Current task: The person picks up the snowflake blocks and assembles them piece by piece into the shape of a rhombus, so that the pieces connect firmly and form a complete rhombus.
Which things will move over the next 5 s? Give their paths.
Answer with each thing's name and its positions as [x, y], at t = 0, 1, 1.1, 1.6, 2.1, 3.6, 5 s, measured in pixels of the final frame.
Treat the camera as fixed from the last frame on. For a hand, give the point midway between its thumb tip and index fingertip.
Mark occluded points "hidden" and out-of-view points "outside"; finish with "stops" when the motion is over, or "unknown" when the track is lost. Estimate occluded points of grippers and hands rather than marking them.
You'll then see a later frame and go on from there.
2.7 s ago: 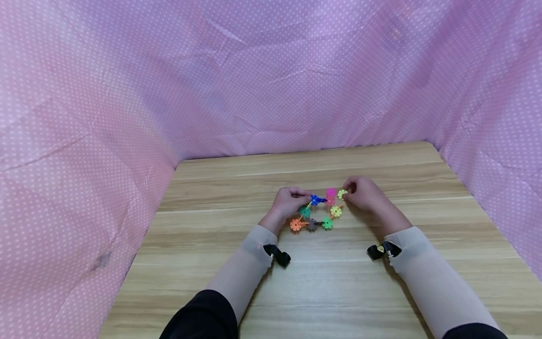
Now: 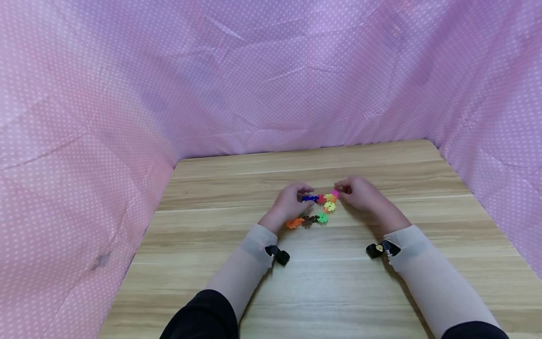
multicolored snowflake block assembly: [314, 209] [311, 218] [311, 218] [310, 218] [313, 220] [329, 229] [320, 232]
yellow snowflake block: [329, 198] [324, 203] [324, 203] [323, 203] [323, 201] [314, 208] [313, 208]
left hand: [312, 197] [316, 208] [316, 208] [316, 207] [316, 209] [312, 205] [312, 204]
right hand: [336, 191] [334, 198] [334, 199] [332, 200] [331, 195] [319, 210] [318, 213]

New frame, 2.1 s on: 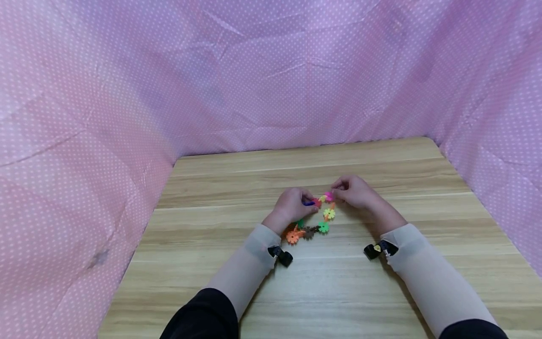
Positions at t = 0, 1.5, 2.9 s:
multicolored snowflake block assembly: [313, 218] [329, 227] [320, 230]
yellow snowflake block: [323, 199] [314, 206] [313, 206]
right hand: [331, 193] [319, 208] [318, 212]

